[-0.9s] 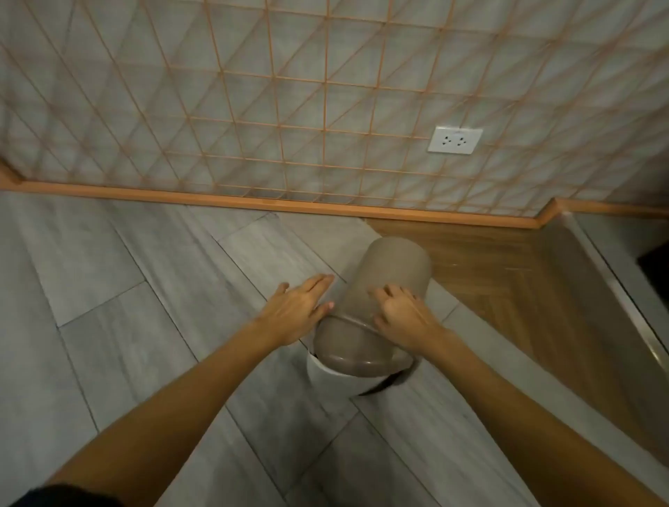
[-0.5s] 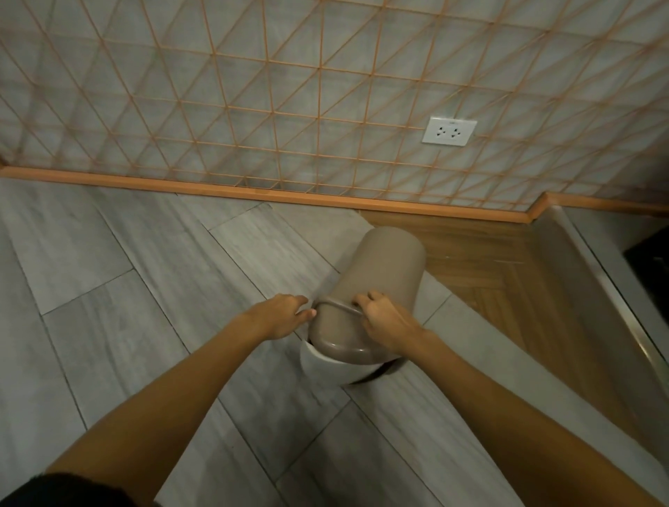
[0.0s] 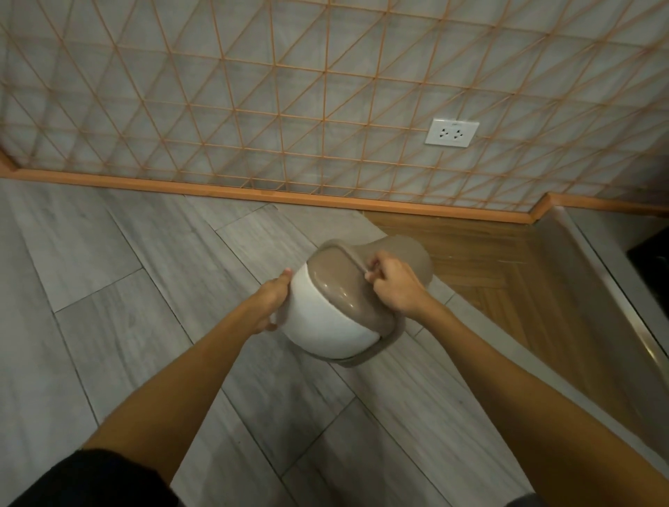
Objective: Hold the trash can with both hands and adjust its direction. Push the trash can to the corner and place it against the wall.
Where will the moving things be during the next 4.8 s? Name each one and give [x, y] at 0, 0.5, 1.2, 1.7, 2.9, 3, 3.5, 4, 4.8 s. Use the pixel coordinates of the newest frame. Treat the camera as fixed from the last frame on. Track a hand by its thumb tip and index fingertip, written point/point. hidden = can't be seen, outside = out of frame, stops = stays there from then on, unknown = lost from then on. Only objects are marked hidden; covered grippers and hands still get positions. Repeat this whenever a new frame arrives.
brown trash can with white swing lid: [350, 298] [358, 269] [377, 277] [390, 280] [393, 236] [390, 225] [383, 195] [380, 184] [380, 183]
left hand: [287, 268]/[287, 284] [298, 266]/[315, 296] [348, 266]/[327, 279] [368, 303]/[332, 268] [388, 258]/[358, 209] [384, 240]/[357, 198] [375, 198]/[350, 184] [372, 185]/[342, 171] [372, 183]/[338, 168]
right hand: [369, 273]/[368, 269] [410, 250]/[409, 247] [447, 267]/[436, 246] [460, 282]/[443, 257] [416, 268]/[432, 218] [411, 250]/[425, 207] [414, 205]/[425, 184] [413, 191]/[420, 175] [411, 192]/[428, 174]

